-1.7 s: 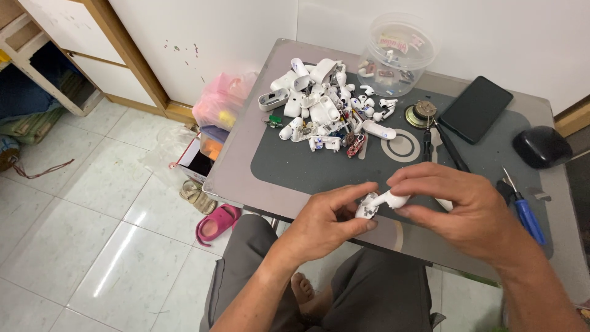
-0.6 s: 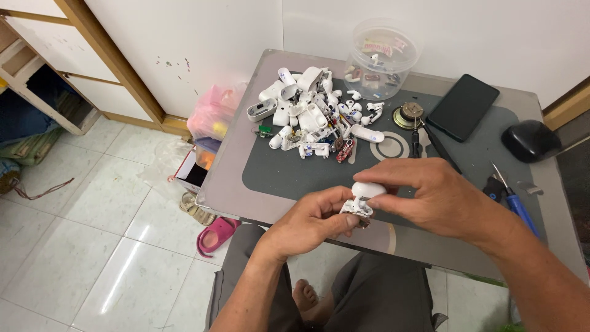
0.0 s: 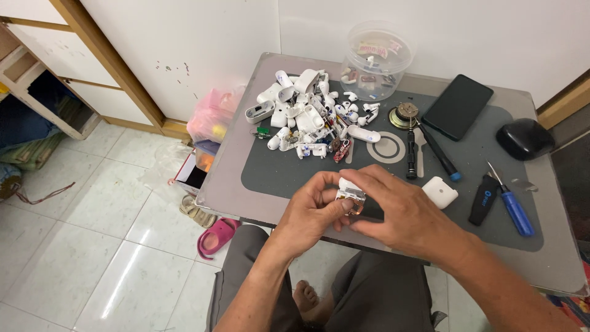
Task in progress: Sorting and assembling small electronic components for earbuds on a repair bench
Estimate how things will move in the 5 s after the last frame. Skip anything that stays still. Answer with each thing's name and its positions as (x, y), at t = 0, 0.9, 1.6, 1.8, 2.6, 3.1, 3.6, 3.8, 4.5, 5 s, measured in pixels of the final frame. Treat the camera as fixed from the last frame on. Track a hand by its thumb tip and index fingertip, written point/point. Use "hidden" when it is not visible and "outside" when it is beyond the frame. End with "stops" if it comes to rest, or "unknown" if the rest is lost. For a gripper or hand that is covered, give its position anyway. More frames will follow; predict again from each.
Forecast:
white earbud case inner housing with lid: (351, 190) (357, 186) (361, 187) (360, 186) (363, 188) (380, 167) (374, 175) stops
left hand: (351, 201)/(350, 185) (355, 208)/(347, 178) (360, 205)/(349, 176) (360, 205)/(350, 178) (362, 210)/(354, 183) (376, 184)/(371, 166) (370, 195)/(367, 166) (368, 191)/(364, 162) (362, 173)/(373, 163) (369, 196)/(369, 159)
right hand: (354, 224)/(342, 175) (360, 216)/(349, 169) (357, 213)/(352, 164) (364, 214)/(353, 164) (361, 211)/(362, 167) (365, 187)/(378, 152) (362, 191)/(369, 159) (359, 194)/(367, 162) (378, 182)/(376, 168) (384, 188)/(375, 158)

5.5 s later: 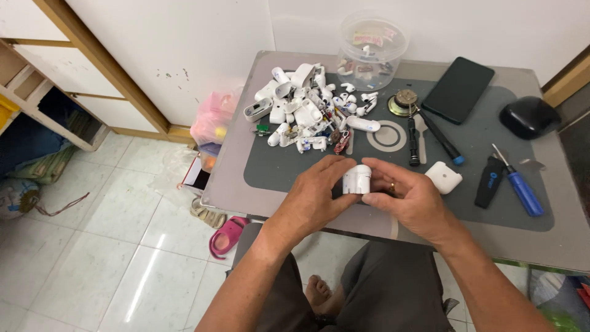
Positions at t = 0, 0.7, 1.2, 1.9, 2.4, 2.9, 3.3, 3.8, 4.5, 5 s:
white earbud case inner housing with lid: (357, 180) (379, 166) (395, 160) (397, 168) (398, 167) (393, 171) (388, 177) (380, 177) (382, 177) (386, 185)
circuit board with battery and copper coil: hidden hidden (346, 198) (347, 200) (352, 201) (353, 173) (359, 176) (360, 178) (365, 187) (376, 190)
left hand: (357, 197)/(356, 161) (368, 171)/(355, 142) (332, 195)/(322, 173) (344, 197)/(351, 183) (353, 217)/(356, 185) (345, 177)/(343, 161) (352, 182)/(348, 159) (363, 192)/(356, 165) (363, 193)/(364, 177) (364, 204)/(370, 195)
right hand: (367, 201)/(367, 159) (380, 173)/(385, 150) (401, 162)/(396, 153) (404, 173)/(393, 163) (398, 174)/(398, 161) (396, 177)/(394, 163) (394, 182)/(388, 168) (385, 186)/(383, 164) (382, 189)/(381, 161) (362, 207)/(376, 165)

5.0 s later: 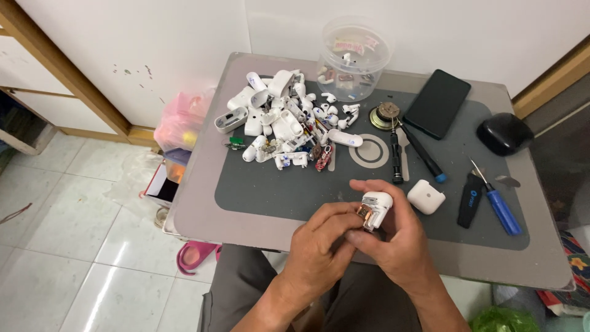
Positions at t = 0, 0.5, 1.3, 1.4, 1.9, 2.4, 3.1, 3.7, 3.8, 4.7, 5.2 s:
white earbud case inner housing with lid: (376, 208) (378, 213) (356, 196) (357, 194) (343, 195) (345, 194) (342, 187) (344, 194) (341, 195) (349, 202) (343, 203)
circuit board with battery and copper coil: (365, 214) (369, 219) (354, 209) (354, 206) (343, 206) (345, 205) (352, 192) hidden hidden hidden (353, 211)
left hand: (353, 230)/(360, 220) (362, 236)/(364, 200) (354, 213)/(354, 180) (351, 212)/(358, 177) (332, 214)/(342, 177) (339, 214)/(345, 181) (340, 212)/(340, 170) (334, 208)/(337, 175) (336, 209)/(336, 179) (330, 210)/(335, 184) (332, 218)/(338, 190)
right hand: (350, 233)/(364, 185) (360, 230)/(364, 197) (370, 212)/(363, 180) (370, 212)/(364, 177) (350, 213)/(350, 177) (358, 210)/(351, 185) (355, 210)/(349, 181) (350, 200)/(340, 196) (346, 204)/(339, 200) (358, 210)/(347, 203) (351, 219)/(355, 194)

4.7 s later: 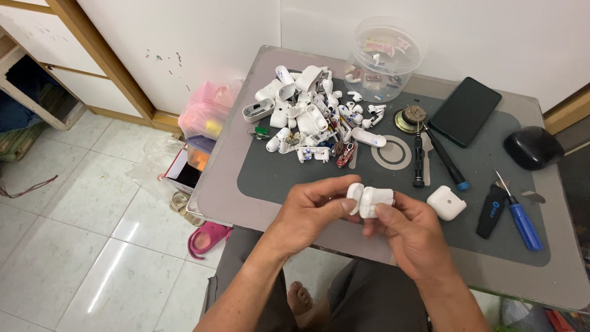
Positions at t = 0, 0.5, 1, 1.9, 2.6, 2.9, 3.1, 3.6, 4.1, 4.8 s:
left hand: (352, 206)/(359, 180) (355, 212)/(362, 186) (355, 211)/(361, 181) (369, 228)/(374, 182) (375, 217)/(371, 177) (369, 217)/(377, 179) (369, 217)/(378, 180) (366, 218)/(377, 177) (371, 217)/(373, 176) (376, 219)/(380, 183)
right hand: (378, 209)/(367, 202) (371, 218)/(377, 193) (377, 214)/(388, 184) (371, 214)/(378, 196) (375, 217)/(379, 191) (376, 211)/(376, 191) (377, 209)/(374, 191) (370, 216)/(374, 186) (370, 216)/(377, 197) (370, 221)/(395, 192)

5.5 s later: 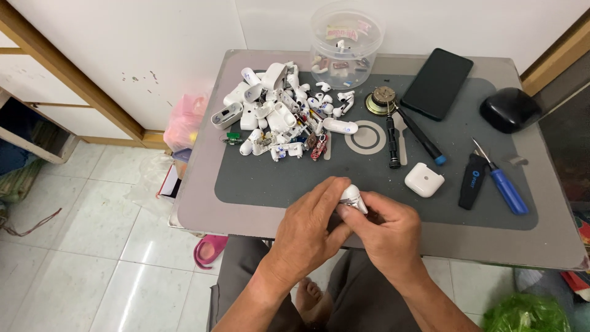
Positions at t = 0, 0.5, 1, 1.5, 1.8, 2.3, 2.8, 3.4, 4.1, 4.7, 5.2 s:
white earbud case inner housing with lid: (352, 198) (306, 180) (296, 175) (311, 181) (337, 183) (336, 189) stops
circuit board with battery and copper coil: (319, 194) (302, 189) (311, 173) (324, 187) hidden hidden hidden hidden (347, 187) stops
white earbud case outer shell: (424, 180) (424, 180) (421, 176) (401, 189) (391, 195) (382, 204) (379, 203) (395, 188) (391, 196) (394, 187) (425, 185)
left hand: (350, 215)/(347, 183) (332, 196)/(308, 154) (286, 179)/(292, 151) (312, 191)/(312, 163) (339, 203)/(352, 197) (366, 209)/(379, 191) (371, 209)/(376, 189) (348, 194)/(363, 176) (352, 89)/(356, 78) (348, 108)/(338, 112) (344, 105)/(333, 113)
right hand: (342, 207)/(356, 220) (389, 199)/(404, 183) (419, 188)/(433, 176) (406, 201)/(407, 196) (397, 207)/(395, 206) (391, 213)/(384, 215) (387, 217)/(396, 196) (392, 202)/(398, 184) (385, 212)/(388, 189) (389, 203)/(394, 183) (407, 196)/(424, 186)

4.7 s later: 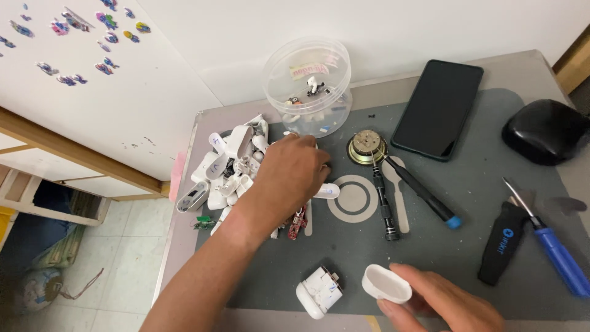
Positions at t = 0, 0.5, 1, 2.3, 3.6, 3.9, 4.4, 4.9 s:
white earbud case outer shell: (386, 285) (416, 297) (411, 289) (414, 254) (419, 288) (418, 287) (415, 286) (411, 279)
left hand: (326, 166)/(315, 172) (319, 165)/(310, 175) (307, 171)/(301, 181) (366, 325)/(373, 329) (423, 323)/(425, 324) (405, 321)/(413, 313) (404, 321)/(417, 307) outside/(418, 331)
right hand: (388, 298)/(389, 271) (403, 303)/(422, 292) (405, 302)/(415, 273) (432, 261)/(421, 227) (431, 278)/(415, 245) (427, 280)/(411, 251) stops

